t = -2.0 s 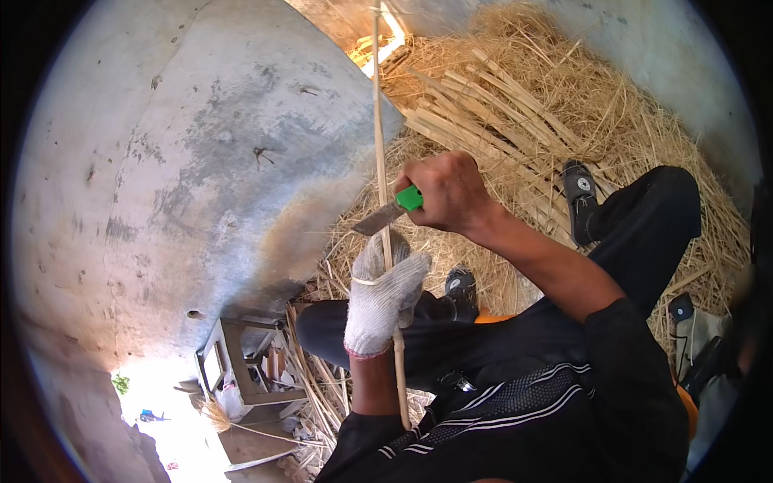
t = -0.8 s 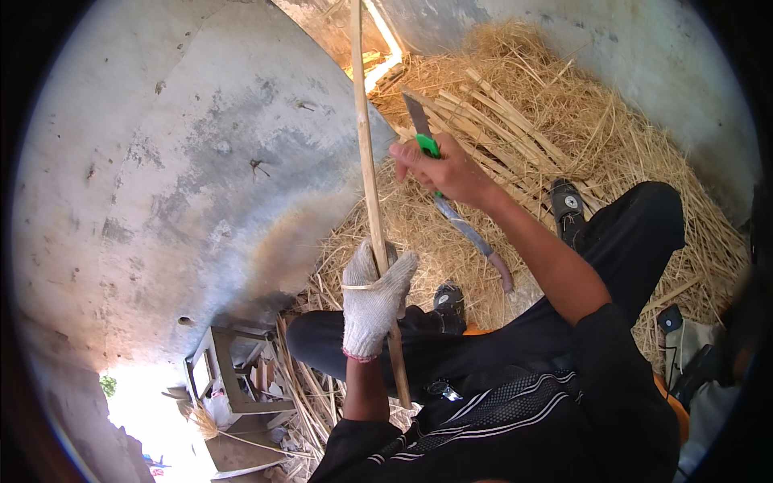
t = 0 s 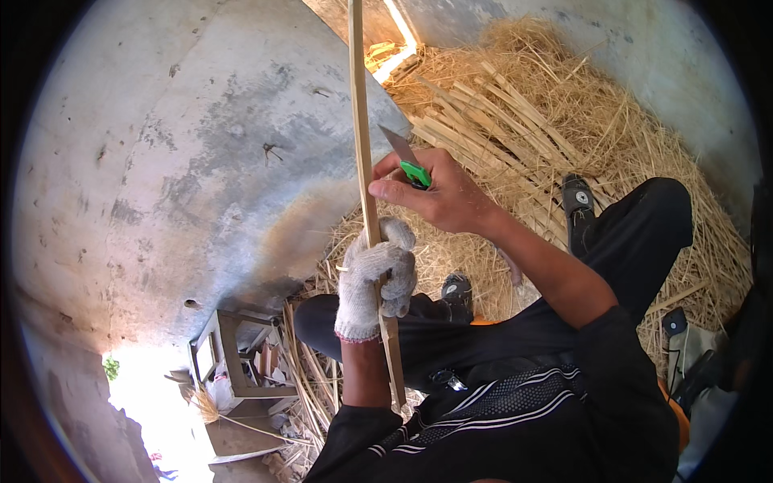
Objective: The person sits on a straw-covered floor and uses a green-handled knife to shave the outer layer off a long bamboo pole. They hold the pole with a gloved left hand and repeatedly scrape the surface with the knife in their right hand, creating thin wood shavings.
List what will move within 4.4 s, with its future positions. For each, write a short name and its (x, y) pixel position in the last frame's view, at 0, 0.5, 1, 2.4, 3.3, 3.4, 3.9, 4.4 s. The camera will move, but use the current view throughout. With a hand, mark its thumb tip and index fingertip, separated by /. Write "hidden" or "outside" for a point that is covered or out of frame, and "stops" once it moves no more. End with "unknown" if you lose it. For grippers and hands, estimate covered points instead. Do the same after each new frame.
long bamboo strip: (367, 193) (371, 188) (382, 209) (385, 162) (387, 179) (386, 175) (385, 183) (414, 202)
green-handled knife: (414, 174) (397, 203) (397, 177) (435, 139) (412, 191) (410, 179) (433, 164) (435, 65)
left hand: (392, 243)/(402, 235) (376, 223)/(387, 235) (391, 228)/(399, 224) (420, 213)/(405, 197) (398, 227)/(409, 245) (402, 228)/(408, 247) (401, 229)/(418, 245) (427, 253)/(422, 265)
right hand: (375, 188)/(377, 186) (389, 199)/(397, 194) (397, 159)/(414, 169) (394, 150)/(404, 173) (409, 175)/(417, 177) (407, 158)/(420, 168) (418, 167)/(437, 181) (437, 74)/(454, 94)

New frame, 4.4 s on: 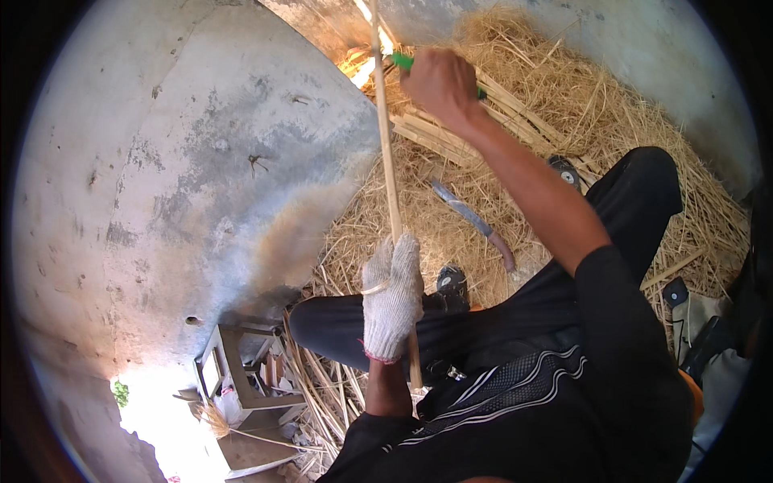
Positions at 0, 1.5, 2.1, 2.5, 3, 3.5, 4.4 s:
long bamboo strip: (391, 193) (362, 182) (346, 196) (387, 187) (364, 189) (363, 198) (345, 157)
green-handled knife: (402, 62) (389, 189) (424, 100) (400, 142) (399, 201) (392, 210) (402, 164)
left hand: (408, 242)/(405, 255) (400, 243)/(390, 244) (395, 256)/(376, 264) (402, 233)/(405, 230) (380, 225)/(392, 228) (399, 239)/(392, 233) (373, 202)/(383, 208)
right hand: (405, 70)/(423, 88) (379, 178)/(387, 179) (417, 109)/(439, 125) (368, 153)/(376, 173) (378, 200)/(394, 197) (382, 195)/(399, 197) (385, 172)/(401, 169)

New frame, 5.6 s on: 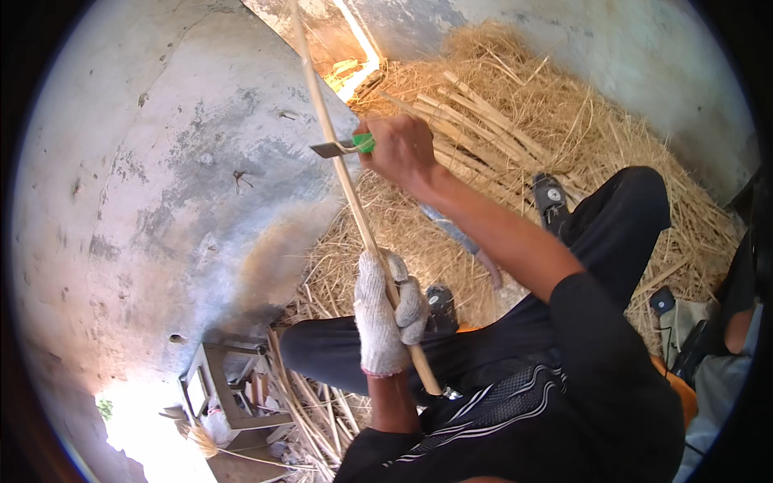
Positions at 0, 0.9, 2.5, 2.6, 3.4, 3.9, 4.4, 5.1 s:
long bamboo strip: (349, 191) (348, 178) (330, 180) (329, 182) (346, 221) (357, 243) (338, 229) (343, 221)
green-handled knife: (361, 144) (404, 144) (412, 172) (411, 173) (380, 237) (390, 103) (367, 232) (412, 124)
left hand: (359, 253)/(393, 269) (376, 265)/(394, 271) (337, 257)/(388, 249) (333, 259)/(387, 249) (336, 247)/(373, 272) (347, 278)/(375, 308) (330, 252)/(354, 289) (353, 268)/(382, 283)
right hand: (359, 136)/(367, 147) (364, 153)/(366, 178) (364, 191)/(352, 192) (363, 192)/(351, 193) (357, 226)/(378, 224) (391, 109)/(405, 126) (358, 219)/(376, 221) (389, 131)/(405, 154)

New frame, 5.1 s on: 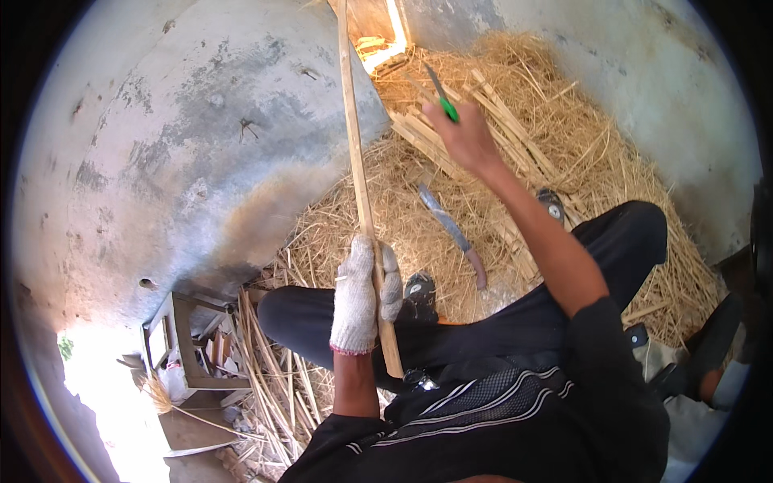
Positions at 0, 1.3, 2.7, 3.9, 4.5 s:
long bamboo strip: (360, 187) (370, 160) (363, 190) (306, 184) (460, 193)
green-handled knife: (448, 109) (408, 201) (386, 182) (387, 153) (397, 107)
left hand: (360, 238)/(387, 259) (398, 227)/(402, 223) (397, 241)/(400, 245) (320, 215)/(339, 235) (454, 262)/(447, 272)
right hand: (424, 109)/(434, 136) (388, 185)/(412, 200) (384, 163)/(403, 183) (372, 153)/(384, 162) (389, 116)/(404, 132)

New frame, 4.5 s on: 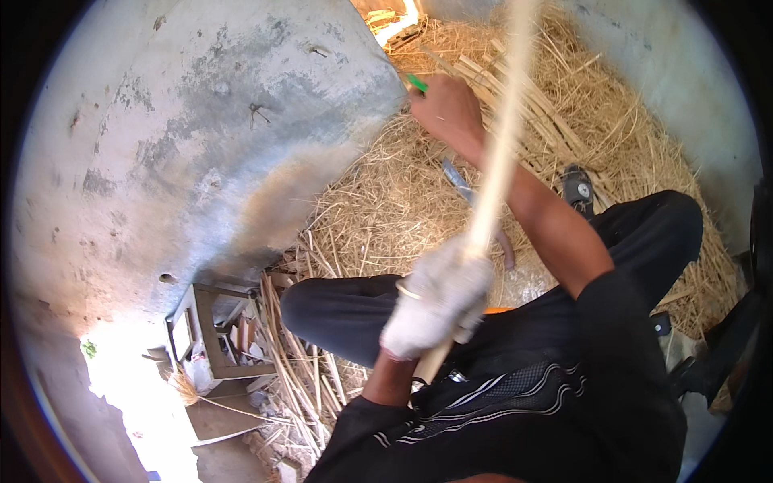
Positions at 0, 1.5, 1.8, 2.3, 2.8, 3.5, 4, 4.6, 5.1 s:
long bamboo strip: (496, 184) (345, 193) (347, 203) (380, 161) (388, 120) (459, 134) (449, 145) (486, 171) (412, 122)
green-handled knife: (417, 83) (431, 142) (405, 143) (409, 172) (461, 126) (466, 62) (449, 73) (449, 53) (481, 63)
left hand: (492, 262)/(483, 270) (377, 198)/(365, 184) (374, 200)/(375, 208) (416, 226)/(413, 207) (444, 189)/(432, 187) (454, 206)/(478, 237) (438, 217)/(464, 256) (481, 276)/(483, 312) (438, 205)/(450, 228)
right hand: (409, 94)/(426, 111) (417, 144)/(425, 148) (413, 157)/(426, 166) (410, 180)/(426, 166) (466, 135)/(461, 141) (467, 54)/(486, 68) (449, 67)/(471, 100) (463, 49)/(467, 76) (474, 52)/(437, 95)

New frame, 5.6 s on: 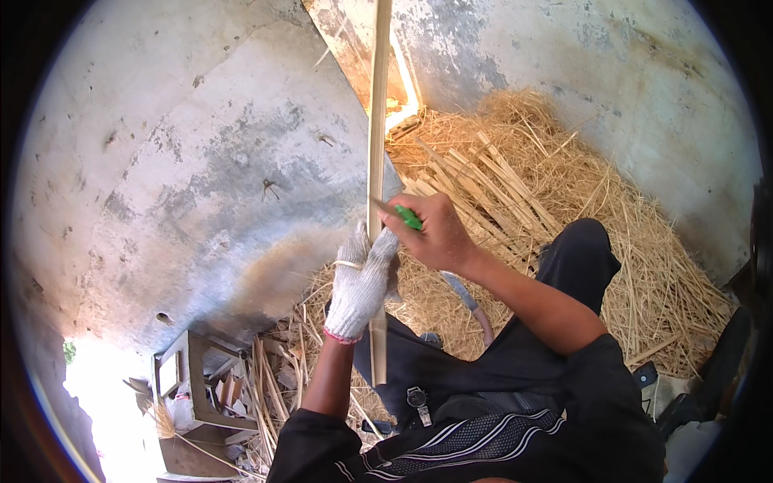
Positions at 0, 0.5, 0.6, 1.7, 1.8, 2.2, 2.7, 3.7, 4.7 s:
long bamboo strip: (374, 188) (391, 218) (387, 224) (383, 246) (383, 248) (390, 244) (410, 261) (376, 187) (378, 228)
green-handled knife: (407, 216) (415, 231) (409, 230) (398, 213) (400, 198) (408, 210) (428, 120) (408, 195) (392, 201)
left hand: (391, 234)/(395, 236) (377, 243)/(392, 288) (384, 249)/(399, 294) (375, 264)/(385, 299) (377, 263)/(386, 297) (380, 251)/(388, 292) (397, 292)/(400, 330) (370, 212)/(385, 237) (367, 231)/(383, 259)
right hand: (384, 219)/(393, 222) (407, 212)/(422, 223) (410, 202)/(424, 217) (405, 220)/(411, 224) (409, 201)/(418, 206) (413, 213)/(416, 214) (436, 129)/(442, 136) (399, 182)/(411, 193) (398, 199)/(404, 205)

